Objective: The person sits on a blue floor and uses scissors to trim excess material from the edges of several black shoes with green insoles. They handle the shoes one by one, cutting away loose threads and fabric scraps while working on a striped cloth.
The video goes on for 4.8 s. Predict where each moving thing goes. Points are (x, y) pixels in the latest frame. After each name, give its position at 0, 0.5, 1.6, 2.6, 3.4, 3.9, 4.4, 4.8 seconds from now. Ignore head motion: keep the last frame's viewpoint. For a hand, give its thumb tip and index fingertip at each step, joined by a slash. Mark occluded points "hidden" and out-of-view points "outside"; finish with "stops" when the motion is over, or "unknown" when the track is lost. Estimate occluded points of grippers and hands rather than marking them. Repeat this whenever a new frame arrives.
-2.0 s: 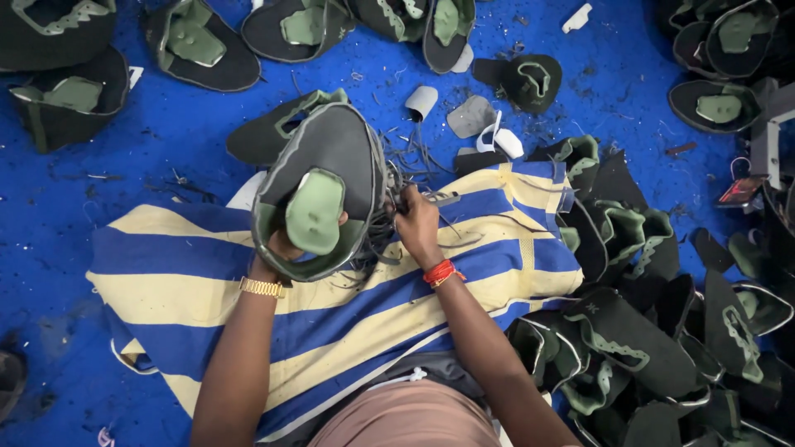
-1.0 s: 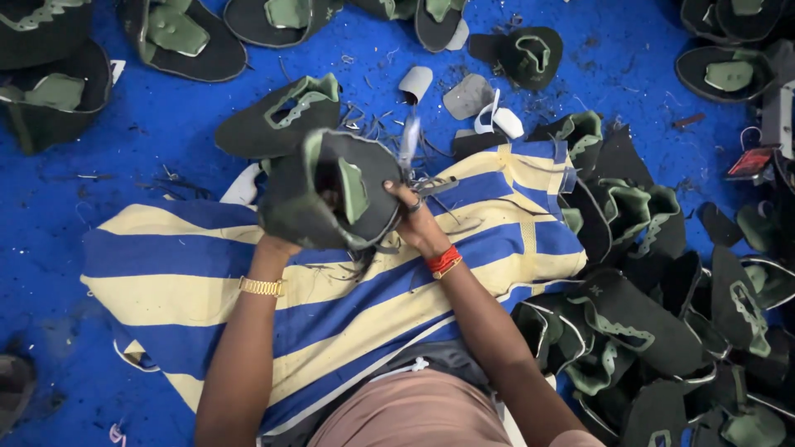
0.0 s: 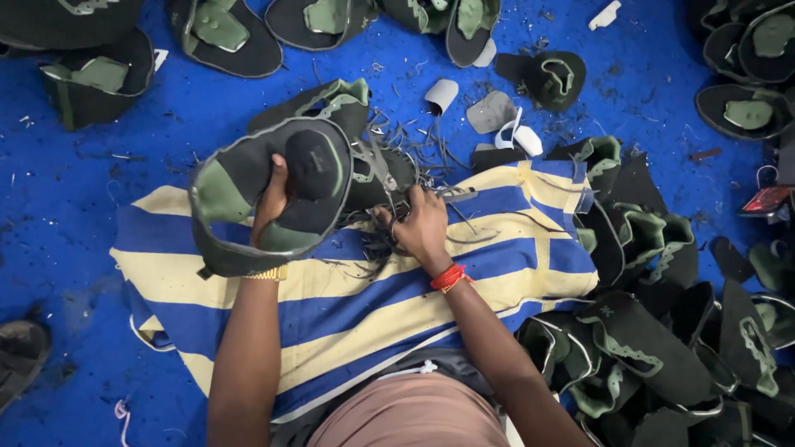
metal scissors: (389, 184) (384, 188) (387, 186) (371, 195) stops
black shoe upper with green lining: (271, 196) (278, 200) (259, 199) (248, 199) (285, 210) (297, 212) (297, 215) (302, 218)
left hand: (277, 162)/(298, 155) (280, 160)/(309, 155) (281, 168)/(296, 162) (298, 190)/(302, 187) (329, 209)/(326, 191) (339, 217)/(339, 206) (340, 224)/(342, 206) (344, 228)/(347, 206)
right hand: (377, 211)/(408, 198) (387, 210)/(408, 204) (384, 208)/(409, 193) (396, 218)/(401, 201) (387, 221)/(395, 205) stops

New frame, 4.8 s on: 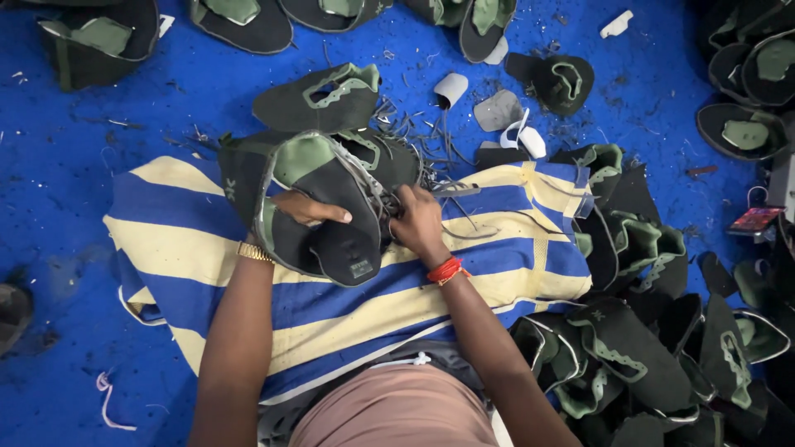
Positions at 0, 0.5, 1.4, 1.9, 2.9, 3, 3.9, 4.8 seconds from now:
metal scissors: (376, 189) (378, 182) (383, 175) (385, 173) (376, 191) (375, 192) (374, 182) (378, 175)
black shoe upper with green lining: (304, 205) (301, 185) (322, 184) (329, 183) (296, 192) (291, 195) (285, 193) (304, 185)
left hand: (347, 217)/(350, 195) (337, 197)/(347, 171) (312, 182)/(335, 169) (302, 174)/(328, 162) (300, 172)/(326, 160) (301, 173)/(326, 161) (281, 212)/(299, 194) (300, 209)/(310, 188)
right hand: (391, 216)/(400, 199) (389, 207)/(399, 195) (390, 205)/(404, 190) (396, 200)/(407, 190) (369, 212)/(393, 205) (367, 214)/(390, 210) (368, 208)/(392, 212) (387, 205)/(403, 196)

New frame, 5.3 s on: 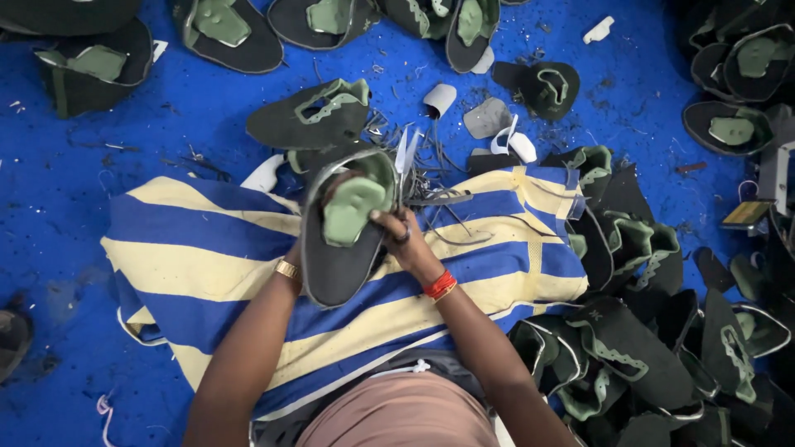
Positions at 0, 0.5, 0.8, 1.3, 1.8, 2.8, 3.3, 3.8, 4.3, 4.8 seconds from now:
metal scissors: (401, 186) (785, 335) (732, 320) (474, 216) (441, 202) (378, 223) (379, 221) (387, 211) (390, 206) (394, 203)
black shoe upper with green lining: (348, 223) outside hidden hidden hidden hidden hidden hidden hidden hidden
black shoe upper with green lining: (325, 159) (325, 159) (354, 192) (339, 148) (275, 233) (257, 186) (273, 195) (307, 202) (335, 206) (354, 209)
left hand: (334, 200)/(338, 180) (309, 167)/(298, 159) (304, 164)/(290, 160) (296, 163)/(281, 151) (285, 157)/(294, 140) (262, 214)/(274, 199) (256, 226)/(269, 211) (256, 225)/(270, 210) (308, 168)/(319, 157) (323, 167)/(324, 149)
right hand: (381, 211)/(373, 215) (758, 323)/(776, 304) (701, 310)/(681, 280) (454, 216)/(445, 222) (420, 220)/(422, 224) (377, 254)/(398, 231) (382, 248)/(399, 233) (404, 243)/(413, 230) (400, 232)/(418, 223) (407, 223)/(422, 217)

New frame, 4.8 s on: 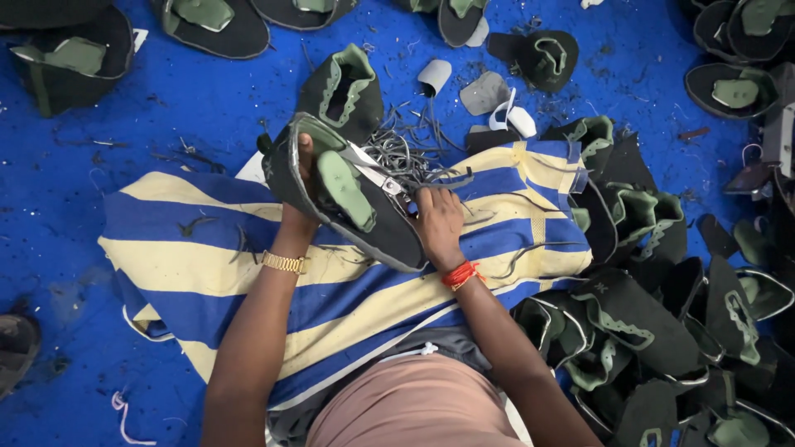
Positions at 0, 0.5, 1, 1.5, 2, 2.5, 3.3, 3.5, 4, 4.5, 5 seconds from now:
metal scissors: (390, 186) (388, 183) (382, 173) (382, 175) (384, 176) (385, 176) (377, 190) (375, 192) (378, 191) (375, 193) (371, 192)
black shoe upper with green lining: (342, 192) (349, 195) (345, 198) (342, 206) (344, 214) (342, 220) (317, 233) (307, 227) (295, 223) (285, 218) (223, 167)
left hand: (314, 154)/(314, 135) (321, 160)/(316, 137) (313, 151)/(326, 142) (326, 167)/(328, 145) (333, 155)/(343, 149) (336, 180)/(350, 163) (309, 162)/(320, 159) (307, 164)/(321, 158) (299, 166)/(317, 156) (282, 184)/(300, 171) (256, 219)/(274, 202)
right hand: (405, 206)/(419, 200) (405, 205)/(418, 194) (406, 202)/(413, 187) (390, 199)/(411, 185) (404, 207)/(412, 189) (399, 204)/(413, 189) (381, 216)/(398, 203) (384, 219)/(400, 209) (378, 217)/(398, 209) (369, 219)/(397, 211) (370, 219)/(388, 214)

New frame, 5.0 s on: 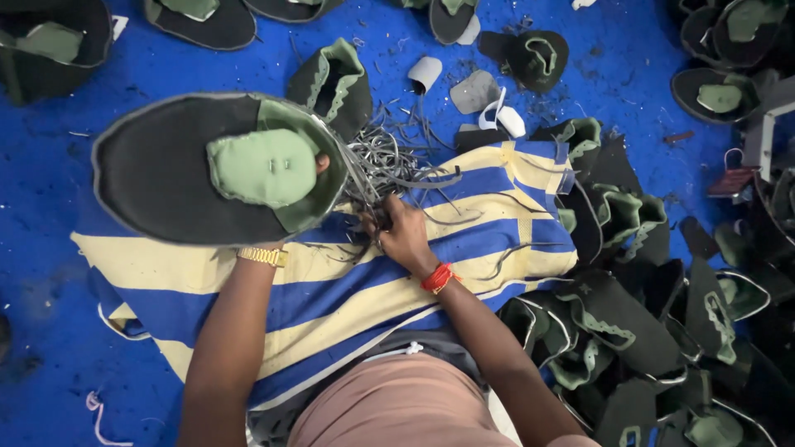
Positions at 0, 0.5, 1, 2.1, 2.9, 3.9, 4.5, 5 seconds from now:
metal scissors: (369, 195) (372, 193) (392, 181) (369, 188) (376, 190) (376, 193) (374, 194) (380, 192)
black shoe upper with green lining: (221, 169) (240, 160) (238, 160) (284, 176) (293, 176) (300, 178) (276, 152) (311, 163)
left hand: (253, 221)/(272, 204) (246, 225)/(263, 204) (239, 223)/(253, 199) (275, 185)/(279, 162) (300, 198)/(286, 171) (310, 191)/(311, 161) (310, 194)/(309, 162) (305, 209)/(305, 177)
right hand: (368, 221)/(386, 217) (368, 218)/(389, 211) (379, 208)/(397, 212) (383, 220)/(398, 196) (393, 220)/(404, 204) (389, 221)/(400, 208) (384, 219)/(394, 207) (378, 213)/(402, 198)

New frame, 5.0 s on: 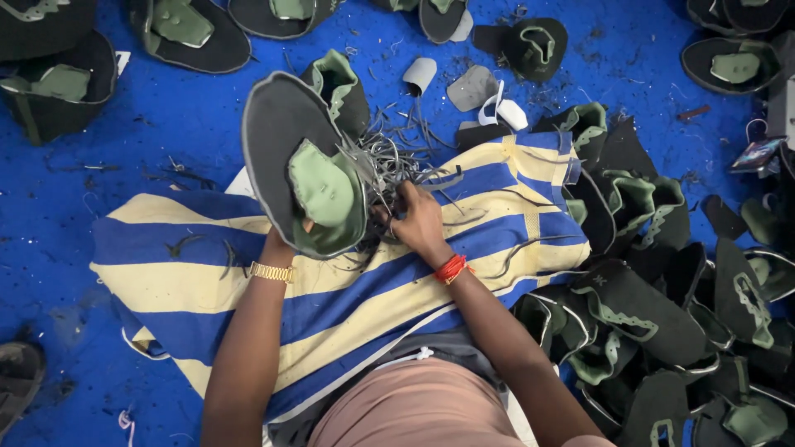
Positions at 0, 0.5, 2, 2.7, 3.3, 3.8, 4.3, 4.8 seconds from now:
metal scissors: (375, 189) (378, 184) (407, 171) (417, 171) (398, 193) (387, 196) (390, 182) (388, 184)
black shoe upper with green lining: (304, 165) (294, 165) (345, 186) (329, 198) (304, 188) (299, 211) (291, 196) (276, 199)
left hand: (301, 211)/(300, 179) (286, 246)/(285, 213) (330, 227)/(331, 201) (308, 244)/(312, 218) (297, 226)/(304, 209) (286, 236)/(296, 218) (288, 231)/(302, 213) (285, 225)/(304, 206)
right hand: (375, 211)/(398, 194) (376, 209)/(401, 200) (406, 195)/(422, 191) (410, 191)/(435, 188) (393, 212)/(415, 211) (386, 221)/(402, 218) (384, 211)/(412, 207) (386, 208)/(409, 203)

